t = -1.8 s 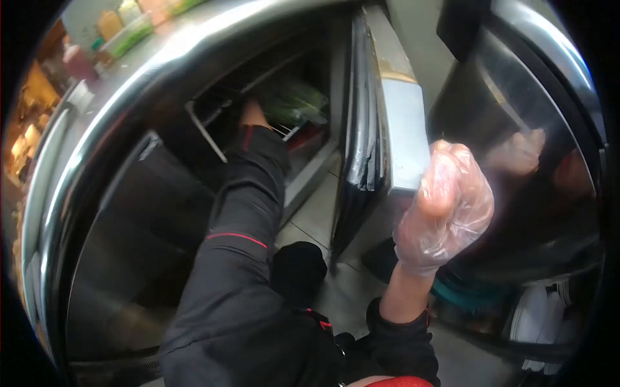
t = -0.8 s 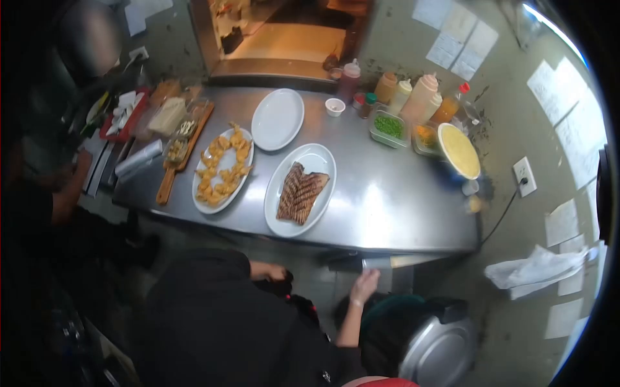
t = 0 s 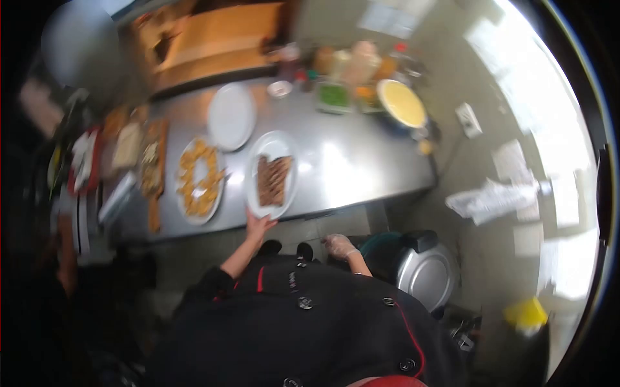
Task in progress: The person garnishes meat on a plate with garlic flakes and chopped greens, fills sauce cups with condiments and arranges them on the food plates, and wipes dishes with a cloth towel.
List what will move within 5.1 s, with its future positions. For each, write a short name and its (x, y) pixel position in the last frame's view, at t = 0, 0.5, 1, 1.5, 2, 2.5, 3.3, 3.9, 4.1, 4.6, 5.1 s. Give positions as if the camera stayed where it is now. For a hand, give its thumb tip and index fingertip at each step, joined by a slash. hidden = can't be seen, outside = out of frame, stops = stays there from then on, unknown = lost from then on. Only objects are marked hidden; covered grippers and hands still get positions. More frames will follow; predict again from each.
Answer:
white oval plate with grilled meat: (272, 176) (273, 181) (299, 206) (308, 212) (314, 210) (308, 201) (302, 212) (304, 216) (301, 221) (271, 181) (274, 169)
left hand: (269, 215)/(255, 203) (267, 221)/(255, 204) (269, 237)/(265, 216) (270, 232)/(265, 202) (280, 229)/(274, 199) (272, 222)/(267, 191) (265, 235)/(261, 206) (262, 245)/(262, 217) (265, 250)/(263, 229) (260, 220)/(251, 206) (265, 238)/(267, 231)
right hand: (327, 243)/(324, 242) (410, 227)/(409, 224) (365, 199)/(351, 184) (373, 198)/(349, 192) (387, 199)/(382, 197) (364, 197)/(356, 187) (385, 195)/(372, 192) (342, 163)/(324, 172) (340, 165)/(325, 175) (348, 230)/(343, 241) (339, 232)/(341, 231)

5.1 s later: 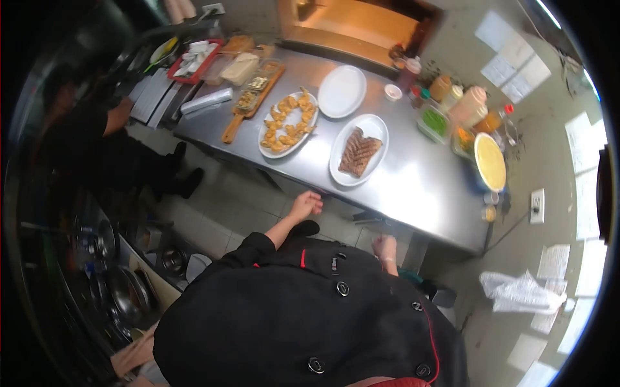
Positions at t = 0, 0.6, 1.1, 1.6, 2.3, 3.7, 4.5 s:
clear container of garlic flakes with spoon: hidden hidden hidden (261, 46) (246, 60) (283, 187) (314, 168)
left hand: (314, 203)/(319, 198) (260, 262)/(256, 261) (250, 224)/(245, 220) (225, 244)/(227, 245) (214, 146)/(220, 144) (296, 199)/(285, 192) (318, 174)/(306, 170)
right hand: (377, 240)/(379, 241) (373, 264)/(378, 263) (296, 102)/(300, 103) (265, 46)/(270, 46) (256, 58)/(263, 61) (302, 194)/(299, 184) (360, 144)/(359, 144)

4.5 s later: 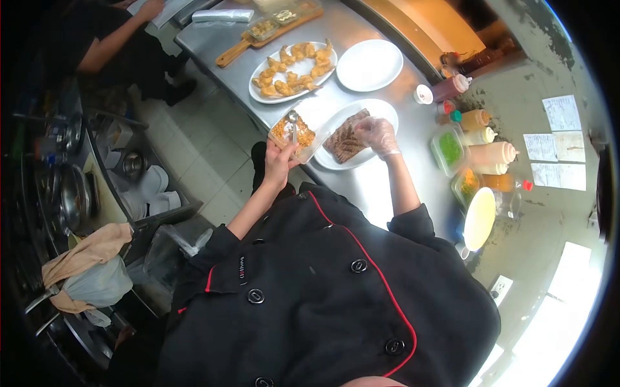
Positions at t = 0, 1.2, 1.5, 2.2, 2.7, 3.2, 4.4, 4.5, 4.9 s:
clear container of garlic flakes with spoon: (294, 134) (270, 140) (270, 140) (267, 139) (268, 140) (269, 141) (250, 131) (249, 132) (246, 136)
left hand: (295, 144)/(285, 132) (269, 154)/(260, 143) (268, 154)/(259, 143) (265, 153)/(257, 143) (265, 154)/(256, 143) (265, 153)/(259, 142) (247, 144)/(243, 134) (246, 145)/(242, 135) (245, 149)/(238, 140)
right hand: (360, 131)/(359, 130) (372, 134)/(368, 130) (360, 133)/(356, 128) (364, 140)/(361, 137) (367, 124)/(366, 124) (372, 146)/(370, 136) (463, 155)/(463, 152) (462, 153)/(462, 150) (379, 135)/(378, 128)

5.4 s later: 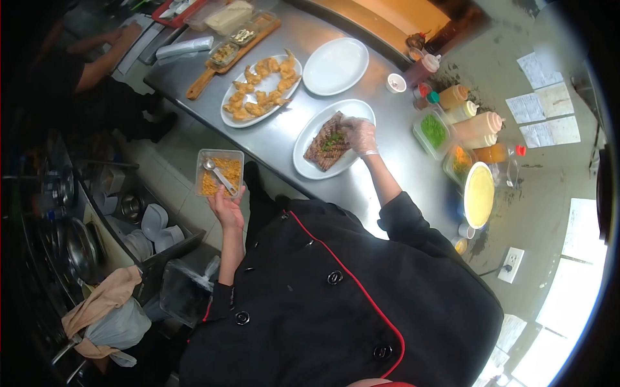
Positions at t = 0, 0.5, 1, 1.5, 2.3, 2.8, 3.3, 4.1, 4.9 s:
clear container of garlic flakes with spoon: (220, 173) (220, 173) (215, 174) (185, 190) (156, 213) (203, 7) outside stops
left hand: (220, 187)/(213, 178) (221, 187)/(212, 178) (215, 188)/(209, 180) (186, 204)/(182, 197) (158, 223)/(159, 219) (150, 188)/(149, 201) (145, 172)/(147, 172) outside outside
right hand: (347, 130)/(344, 121) (337, 139)/(333, 130) (334, 132)/(324, 128) (316, 153)/(314, 143) (158, 203)/(171, 210) (212, 6)/(217, 15) outside/(278, 0) outside outside

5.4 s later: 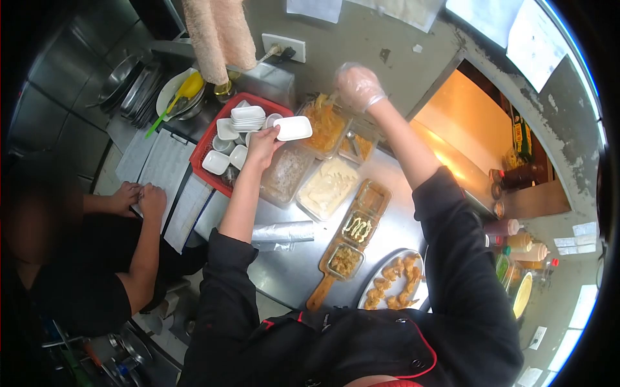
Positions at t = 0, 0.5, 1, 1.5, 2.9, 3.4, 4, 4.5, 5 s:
small white rectangular sauce dish: (293, 128) (291, 131) (310, 121) (318, 120) (403, 250) (459, 290) stops
small metal tongs: (329, 100) (334, 103) (328, 89) (322, 115) hidden hidden hidden hidden hidden
left hand: (278, 125)/(283, 127) (277, 127)/(281, 128) (290, 119)/(294, 118) (295, 119)/(301, 118) (389, 247)/(392, 241) (460, 285)/(461, 279) (464, 291)/(465, 285) (372, 363)/(372, 357) outside
right hand: (345, 87)/(346, 87) (348, 90)/(348, 90) (347, 75)/(346, 77) (333, 100)/(333, 100) (504, 332)/(503, 334) outside/(395, 385) (437, 374)/(437, 376) (424, 369)/(423, 366) (406, 353)/(405, 348)

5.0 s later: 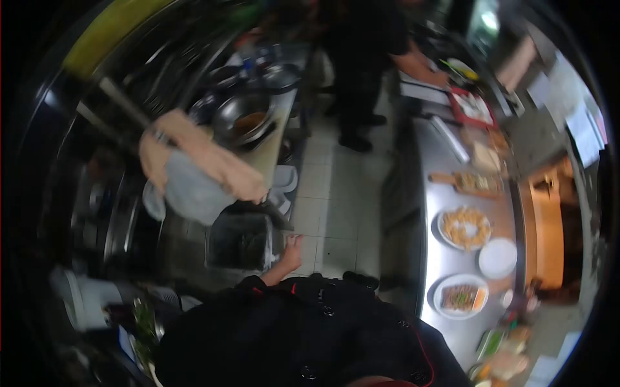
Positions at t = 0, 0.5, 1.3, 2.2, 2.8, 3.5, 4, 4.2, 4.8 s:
small white rectangular sauce dish: hidden hidden hidden hidden hidden (260, 281) (260, 271) (261, 242) hidden
peach cloth towel: (208, 155) (208, 155) (208, 155) (208, 155) (208, 155) (208, 155) (210, 150) (201, 160) (221, 143)
left hand: (297, 254)/(302, 235) (250, 284)/(248, 286) (284, 237)/(285, 239) (329, 227)/(323, 230) (343, 217)/(341, 219) (235, 289)/(247, 280) (235, 276)/(248, 268) (231, 243)/(248, 233) (268, 163)/(286, 157)
right hand: (390, 315)/(392, 312) (370, 279)/(373, 276) (445, 129)/(445, 133) (478, 100)/(481, 105) (455, 96)/(455, 96) (244, 272)/(244, 259) (250, 179)/(259, 172) (246, 214)/(248, 197) (298, 164)/(288, 161)

